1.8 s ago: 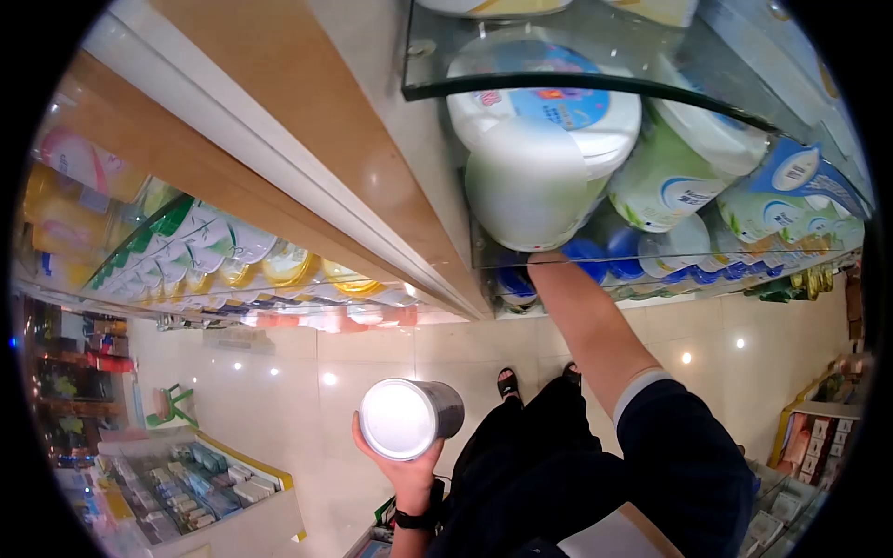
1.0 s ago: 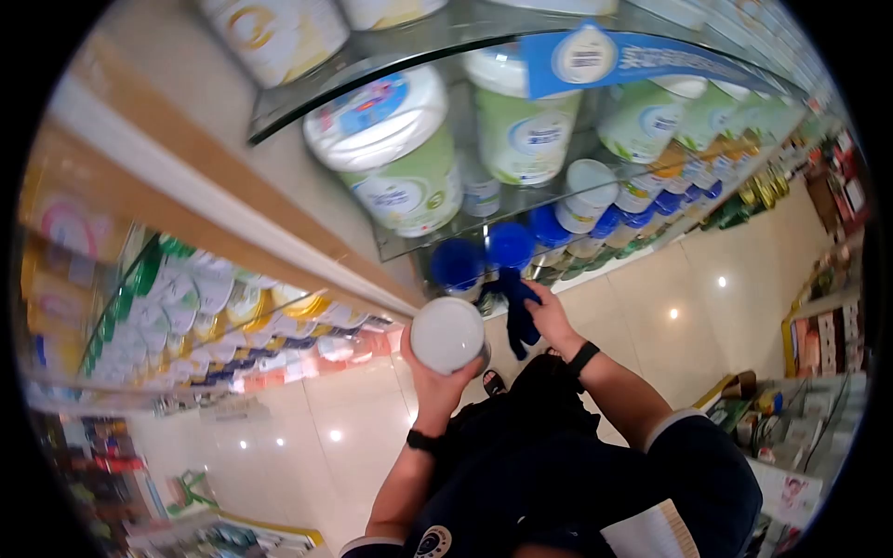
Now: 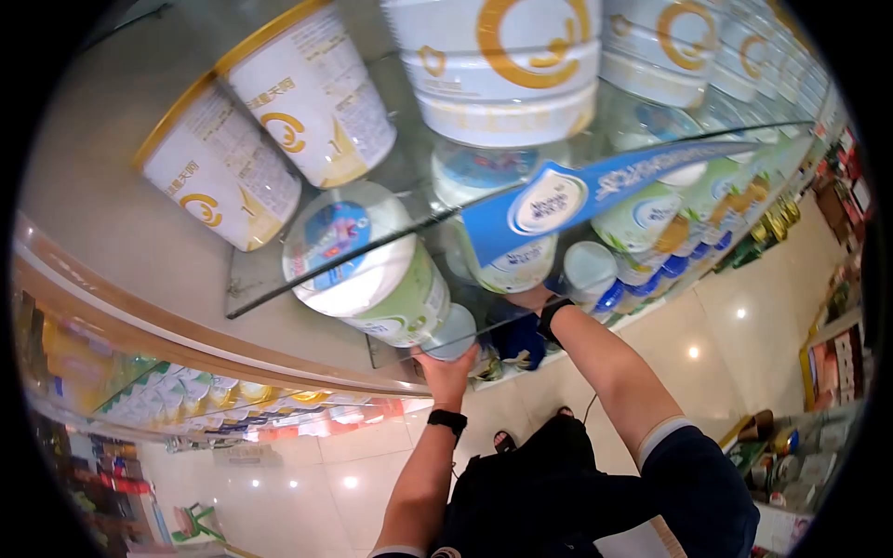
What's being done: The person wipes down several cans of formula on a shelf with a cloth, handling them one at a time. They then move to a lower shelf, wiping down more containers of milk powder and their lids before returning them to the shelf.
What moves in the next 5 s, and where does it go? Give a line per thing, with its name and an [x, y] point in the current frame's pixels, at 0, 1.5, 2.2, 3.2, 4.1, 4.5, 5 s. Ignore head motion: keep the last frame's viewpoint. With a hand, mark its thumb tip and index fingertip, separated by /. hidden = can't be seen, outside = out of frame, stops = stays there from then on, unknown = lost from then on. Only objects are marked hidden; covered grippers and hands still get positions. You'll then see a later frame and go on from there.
blue cleaning cloth: [519, 340] [548, 342] [620, 303] [715, 305] [662, 220] [685, 247] [666, 264]
small white-lidded formula can: [449, 332] [466, 316] [465, 326] stops
small white-lidded formula can: [590, 273] [551, 291] [545, 301] stops
gold-lidded formula can: [645, 257] [645, 257] [645, 257] [652, 242] [626, 207] [640, 242] [671, 235]
left hand: [475, 347]/[417, 334] [489, 323]/[456, 295] [518, 371]/[509, 350] [656, 236]/[633, 223] [650, 222]/[636, 211] [630, 225]/[615, 211] [682, 243]/[659, 192]
right hand: [495, 288]/[488, 267] [548, 320]/[563, 284] [597, 268]/[598, 263] [728, 298]/[713, 285] [669, 236]/[665, 216] [697, 269]/[696, 251] [673, 231]/[659, 224]

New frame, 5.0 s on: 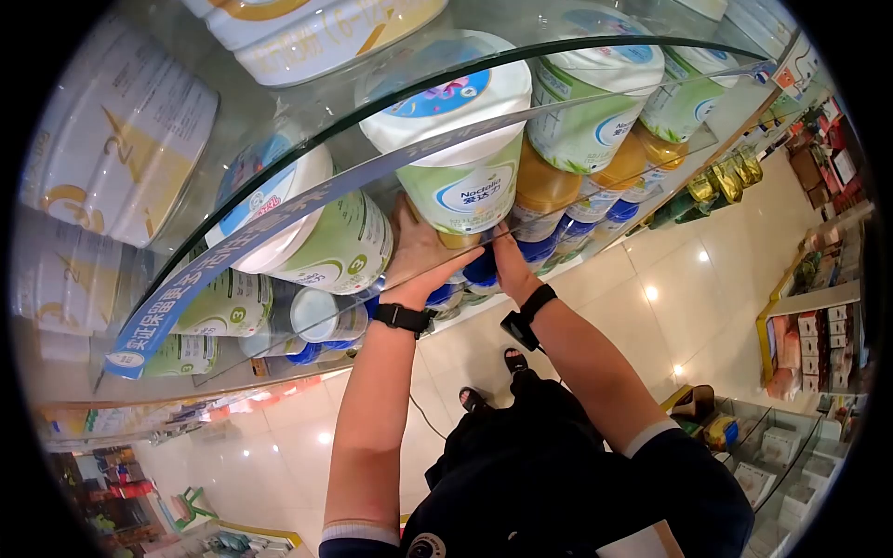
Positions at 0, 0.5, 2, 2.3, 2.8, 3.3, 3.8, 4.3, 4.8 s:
blue cleaning cloth: [483, 265] [474, 273] [487, 264] [563, 289] [505, 256] [571, 222] [567, 253] [554, 243] [544, 234]
gold-lidded formula can: [455, 243] [413, 255] [428, 258] [442, 250] stops
gold-lidded formula can: [541, 197] [541, 197] [541, 197] [541, 197] [541, 197] [542, 192] [527, 202] [514, 206] [514, 212]
left hand: [473, 253]/[431, 189] [429, 275]/[396, 246] [446, 266]/[408, 227] [452, 239]/[409, 207] [488, 284]/[462, 254] [583, 199]/[533, 142] [572, 209]/[530, 152] [563, 221]/[540, 187] [552, 232]/[534, 201]
right hand: [491, 223]/[482, 211] [459, 232]/[458, 213] [502, 302]/[486, 289] [570, 306]/[570, 287] [535, 280]/[516, 272] [580, 227]/[583, 185] [565, 248]/[559, 213] [521, 168]/[515, 154] [546, 227]/[541, 206]

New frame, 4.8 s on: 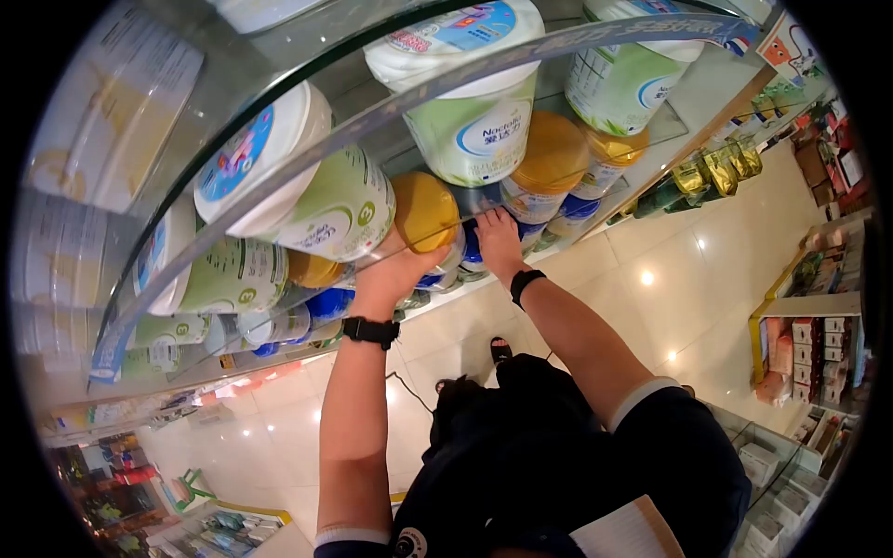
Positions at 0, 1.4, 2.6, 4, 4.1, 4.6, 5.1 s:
blue cleaning cloth: [477, 237] [459, 261] [488, 262] [483, 249] [485, 252] [451, 280] [467, 268]
gold-lidded formula can: [426, 222] [425, 220] [422, 224] [432, 202] [433, 203] [424, 213] [425, 217]
left hand: [448, 250]/[433, 214] [405, 239]/[389, 222] [427, 252]/[393, 219] [425, 259]/[384, 229] [389, 280]/[360, 255] [351, 244]/[315, 218] [339, 282]/[323, 244]
right hand: [480, 230]/[475, 207] [439, 279]/[451, 263] [468, 234]/[459, 199] [462, 211]/[450, 183] [469, 223]/[467, 176] [422, 247]/[452, 175] [439, 244]/[437, 191]

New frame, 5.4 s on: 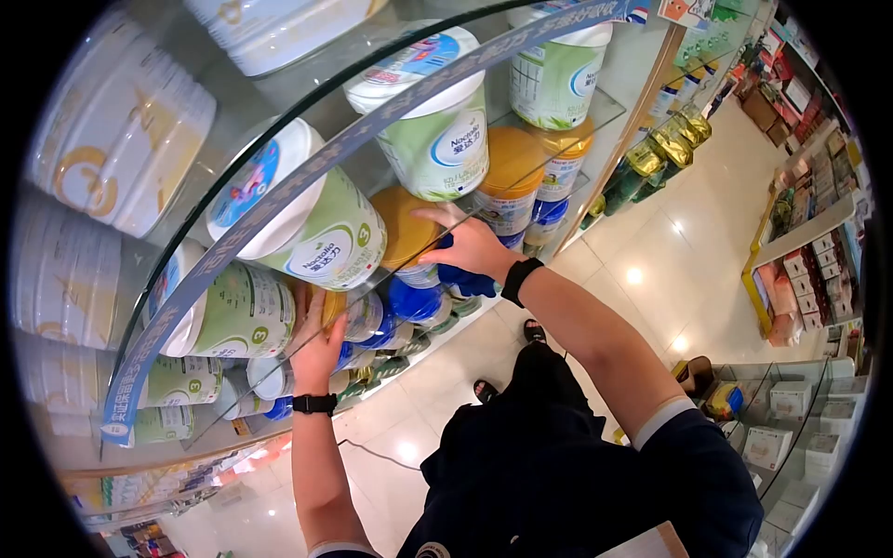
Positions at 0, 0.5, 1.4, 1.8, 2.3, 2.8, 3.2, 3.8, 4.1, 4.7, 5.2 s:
blue cleaning cloth: [467, 276] [467, 268] [550, 233] [544, 233] [464, 153] [526, 210] [584, 259] [617, 226] [610, 194] [621, 210] [619, 223]
gold-lidded formula can: [508, 180] [508, 180] [492, 186] [495, 191] [487, 195] [490, 200] [486, 185] [485, 171] [479, 177] stops
gold-lidded formula can: [561, 159] [561, 159] [561, 159] [561, 159] [561, 159] [561, 159] [561, 159] [561, 159] [559, 147] [570, 174] [565, 191]
left hand: [340, 318]/[321, 285] [344, 319]/[317, 296] [524, 213]/[462, 190] [531, 224]/[497, 194] [511, 223]/[498, 188] [510, 226]/[500, 190] [507, 200]/[496, 163] [543, 187]/[522, 150] [584, 165]/[535, 133] [612, 191]/[541, 159] [610, 207]/[540, 176]
right hand: [426, 262]/[417, 214] [429, 268]/[428, 214] [540, 212]/[526, 171] [531, 198]/[521, 194] [469, 180]/[458, 165] [527, 221]/[513, 208] [594, 245]/[591, 235] [626, 221]/[617, 203] [610, 177]/[599, 127] [619, 191]/[592, 140] [617, 207]/[589, 154]

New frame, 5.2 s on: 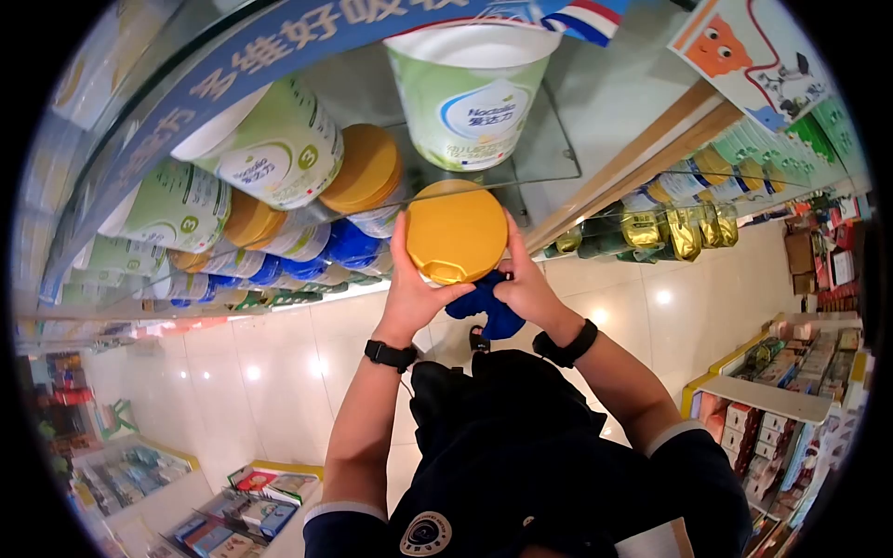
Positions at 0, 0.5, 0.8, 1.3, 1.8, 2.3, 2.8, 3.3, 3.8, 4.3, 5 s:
blue cleaning cloth: [487, 306] [513, 260] [516, 258] [522, 254] [526, 251] [579, 297] [522, 245] [518, 229] [515, 224] [511, 247] [312, 402]
gold-lidded formula can: [456, 234] [442, 228] [444, 227] [446, 229] [457, 205] [484, 171] stops
left hand: [474, 287]/[406, 213] [461, 274]/[444, 225] [458, 274]/[443, 225] [456, 275]/[442, 228] [479, 239]/[462, 190] [507, 190]/[484, 153] [494, 248]/[469, 208] [452, 311]/[448, 287] [463, 324]/[458, 302] [435, 342]/[425, 324] [291, 409]/[290, 390]
right hand: [499, 286]/[504, 208] [513, 233]/[509, 205] [462, 164]/[459, 148] [474, 175]/[469, 160] [551, 275]/[548, 260] [590, 292]/[591, 278] [528, 208]/[528, 189] [543, 228]/[543, 205] [540, 220]/[538, 193] [526, 261]/[528, 258] [372, 422]/[362, 419]

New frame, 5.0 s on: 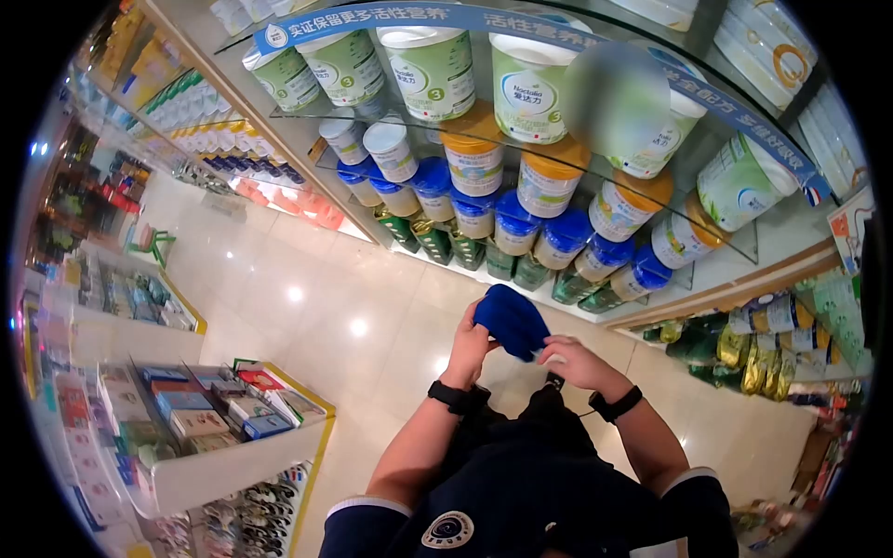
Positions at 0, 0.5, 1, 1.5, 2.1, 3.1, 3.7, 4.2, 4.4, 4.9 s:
blue cleaning cloth: [511, 321] [480, 372] [600, 356] [654, 333] [641, 309] [620, 307] [641, 308] [642, 313] [641, 313] [635, 333]
blue-lidded milk powder container: [640, 273] [640, 273] [640, 273] [640, 273] [642, 276] [640, 270] [640, 269] [639, 273] [638, 273] [636, 294]
left hand: [493, 316]/[494, 300] [456, 344]/[461, 336] [609, 362]/[612, 344] [629, 312]/[629, 274] [635, 303]/[625, 270] [608, 300]/[614, 277] [634, 301]/[626, 269] [633, 302]/[619, 272] [635, 301]/[617, 270] [629, 327]/[620, 282]
right hand: [552, 365]/[543, 359] [497, 371]/[502, 354] [601, 361]/[610, 341] [666, 334]/[657, 324] [655, 298]/[657, 292] [614, 311]/[632, 300] [652, 298]/[651, 289] [658, 302]/[654, 291] [658, 301]/[649, 294] [637, 328]/[650, 316]

